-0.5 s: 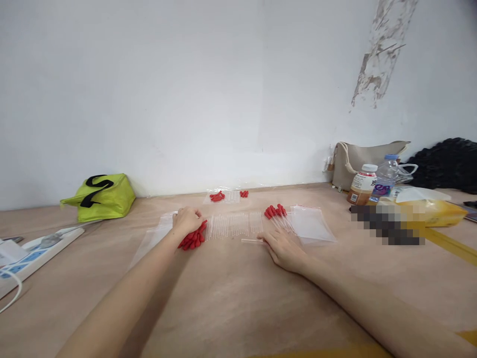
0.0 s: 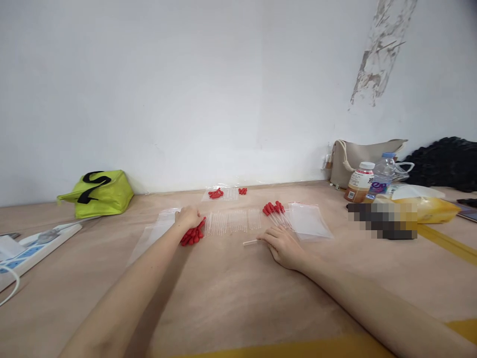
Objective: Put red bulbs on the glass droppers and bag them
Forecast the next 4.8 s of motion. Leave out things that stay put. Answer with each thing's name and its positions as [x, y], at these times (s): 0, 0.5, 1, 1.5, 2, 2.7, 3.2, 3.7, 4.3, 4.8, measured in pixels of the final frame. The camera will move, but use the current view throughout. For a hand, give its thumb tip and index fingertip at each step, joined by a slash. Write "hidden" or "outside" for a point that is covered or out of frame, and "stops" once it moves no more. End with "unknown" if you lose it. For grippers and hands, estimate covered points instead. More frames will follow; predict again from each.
glass dropper tube: [253, 242] [257, 234] [246, 240] [245, 243] [246, 250] [244, 253] [273, 215] [271, 217] hidden hidden
red rubber bulb: hidden [214, 218] [228, 242] [229, 245] [231, 252] [230, 251] [269, 203] [266, 210] hidden hidden
left hand: [204, 219]/[200, 221] [212, 219]/[212, 220] [228, 244]/[233, 245] [233, 247]/[236, 249] [236, 254]/[236, 258] [233, 254]/[236, 251] [228, 252]/[231, 249] [227, 252]/[232, 249] [205, 234]/[202, 237] [196, 221]/[191, 223]
right hand: [270, 242]/[257, 241] [267, 237]/[260, 237] [256, 243]/[247, 242] [252, 245]/[244, 243] [253, 250]/[246, 252] [248, 254]/[249, 257] [276, 209]/[276, 215] [272, 213]/[272, 216] [262, 218]/[264, 217] [263, 216]/[265, 218]

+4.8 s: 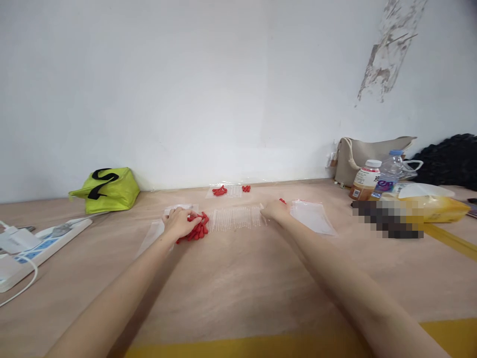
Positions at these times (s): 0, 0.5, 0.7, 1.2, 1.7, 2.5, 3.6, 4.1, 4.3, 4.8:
glass dropper tube: [263, 211] [256, 228] [256, 234] [249, 240] [248, 241] [249, 243] [246, 248] [281, 204] [274, 209] [268, 214]
red rubber bulb: [191, 218] [206, 208] [228, 238] [232, 241] [236, 239] [236, 244] [233, 248] [273, 195] [268, 200] [263, 206]
left hand: [201, 217]/[196, 219] [213, 213]/[211, 214] [227, 230]/[229, 226] [234, 241]/[233, 234] [235, 238]/[239, 245] [238, 246]/[240, 252] [241, 252]/[240, 254] [235, 252]/[238, 239] [235, 252]/[238, 245] [236, 252]/[239, 248]
right hand: [267, 213]/[268, 215] [265, 235]/[260, 232] [264, 238]/[258, 238] [258, 244]/[255, 245] [254, 246]/[253, 247] [257, 243]/[254, 247] [250, 249]/[253, 260] [281, 207]/[281, 215] [275, 208]/[275, 213] [265, 210]/[271, 214]

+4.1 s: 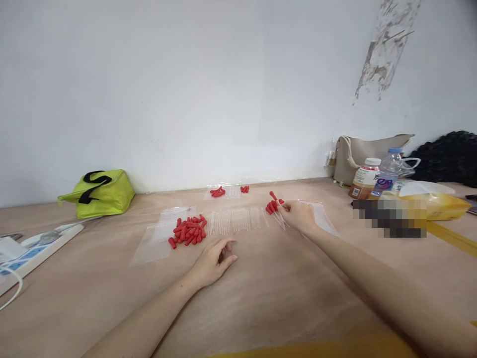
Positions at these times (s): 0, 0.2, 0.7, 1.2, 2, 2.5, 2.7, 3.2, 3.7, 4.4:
glass dropper tube: [281, 205] [274, 210] [268, 216] stops
red rubber bulb: [273, 196] [268, 201] [263, 208] stops
glass dropper tube: hidden hidden hidden hidden [261, 235] [257, 235] [253, 241] [251, 241] [247, 244] [248, 250]
red rubber bulb: hidden hidden hidden hidden [172, 245] [224, 237] [237, 246] [234, 242] [233, 241] [234, 254]
left hand: [234, 256]/[237, 242] [235, 257]/[238, 249] [235, 256]/[239, 253] [236, 257]/[239, 253] [180, 238]/[172, 242] [225, 241]/[224, 234] [239, 250]/[236, 247] [238, 247]/[240, 243] [237, 246]/[240, 243] [237, 255]/[242, 256]
right hand: [281, 209]/[281, 217] [275, 209]/[275, 215] [265, 211]/[270, 215] [263, 221]/[264, 219] [269, 239]/[271, 240] [268, 239]/[262, 240] [265, 246]/[262, 248] [263, 246]/[261, 249] [257, 252]/[256, 253] [259, 246]/[254, 249]

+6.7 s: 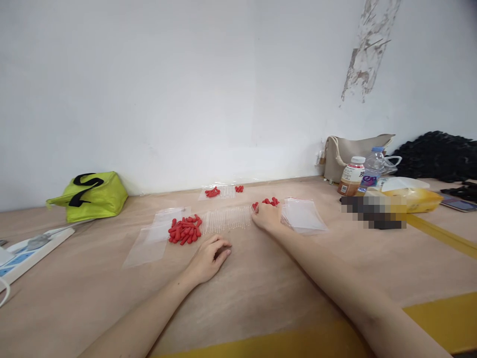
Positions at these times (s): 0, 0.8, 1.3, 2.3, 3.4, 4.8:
glass dropper tube: hidden [257, 228] [265, 230] [244, 235] [245, 245] [261, 214]
red rubber bulb: hidden hidden hidden [228, 238] [230, 249] [256, 206]
left hand: [229, 250]/[233, 249] [195, 212]/[189, 214] unknown
right hand: [257, 213]/[258, 215] [266, 231]/[267, 232] [270, 233]/[271, 235] [253, 238]/[250, 240] [252, 243]/[255, 250] [263, 208]/[265, 217]

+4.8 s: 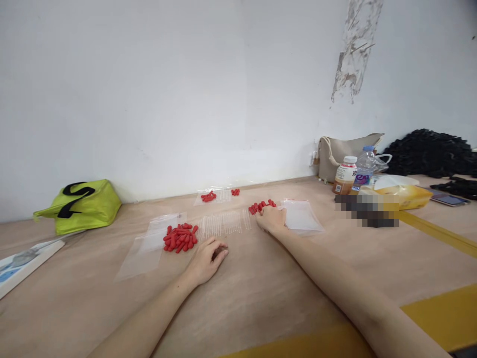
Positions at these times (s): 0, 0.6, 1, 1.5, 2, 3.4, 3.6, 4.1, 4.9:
glass dropper tube: hidden hidden hidden [245, 235] [246, 236] [240, 247] [240, 248] [241, 253] [263, 218]
red rubber bulb: hidden hidden hidden hidden hidden [225, 250] [226, 253] [227, 256] [258, 209]
left hand: [227, 250]/[229, 249] [226, 250]/[229, 250] [227, 251]/[229, 250] [173, 219]/[168, 222] [175, 207]/[177, 211] [230, 251]/[232, 253] [232, 253]/[233, 257] [235, 257]/[234, 261] [226, 254]/[229, 252]
right hand: [259, 212]/[262, 220] [253, 217]/[255, 220] [251, 218]/[252, 217] [256, 237]/[249, 235] [256, 237]/[250, 238] [248, 246]/[244, 249] [250, 246]/[246, 251] [245, 250]/[250, 260] [265, 212]/[267, 221]

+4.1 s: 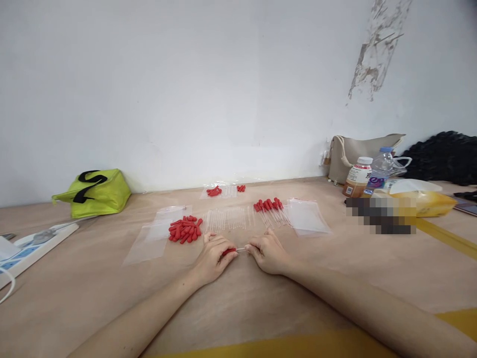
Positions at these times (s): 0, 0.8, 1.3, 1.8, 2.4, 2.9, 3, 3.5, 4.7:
glass dropper tube: [244, 249] [268, 215] [265, 213] hidden hidden hidden hidden hidden hidden
red rubber bulb: [230, 251] [263, 206] [261, 205] hidden hidden hidden hidden hidden hidden
glass dropper tube: hidden hidden hidden hidden [251, 210] [250, 231] [249, 231] [249, 234] [245, 245]
red rubber bulb: hidden hidden hidden hidden hidden [174, 227] [174, 227] [216, 232] [231, 249]
left hand: [237, 252]/[237, 256] [229, 248]/[232, 246] [230, 248]/[232, 248] [230, 248]/[232, 248] [219, 238]/[219, 237] [180, 226]/[173, 228] [182, 226]/[176, 230] [218, 234]/[217, 231] [235, 251]/[237, 253]
right hand: [248, 246]/[253, 256] [270, 209]/[272, 219] [268, 212]/[270, 221] [258, 212]/[261, 216] [255, 213]/[256, 215] [259, 236]/[256, 234] [258, 237]/[255, 234] [258, 237]/[255, 238] [252, 243]/[247, 245]

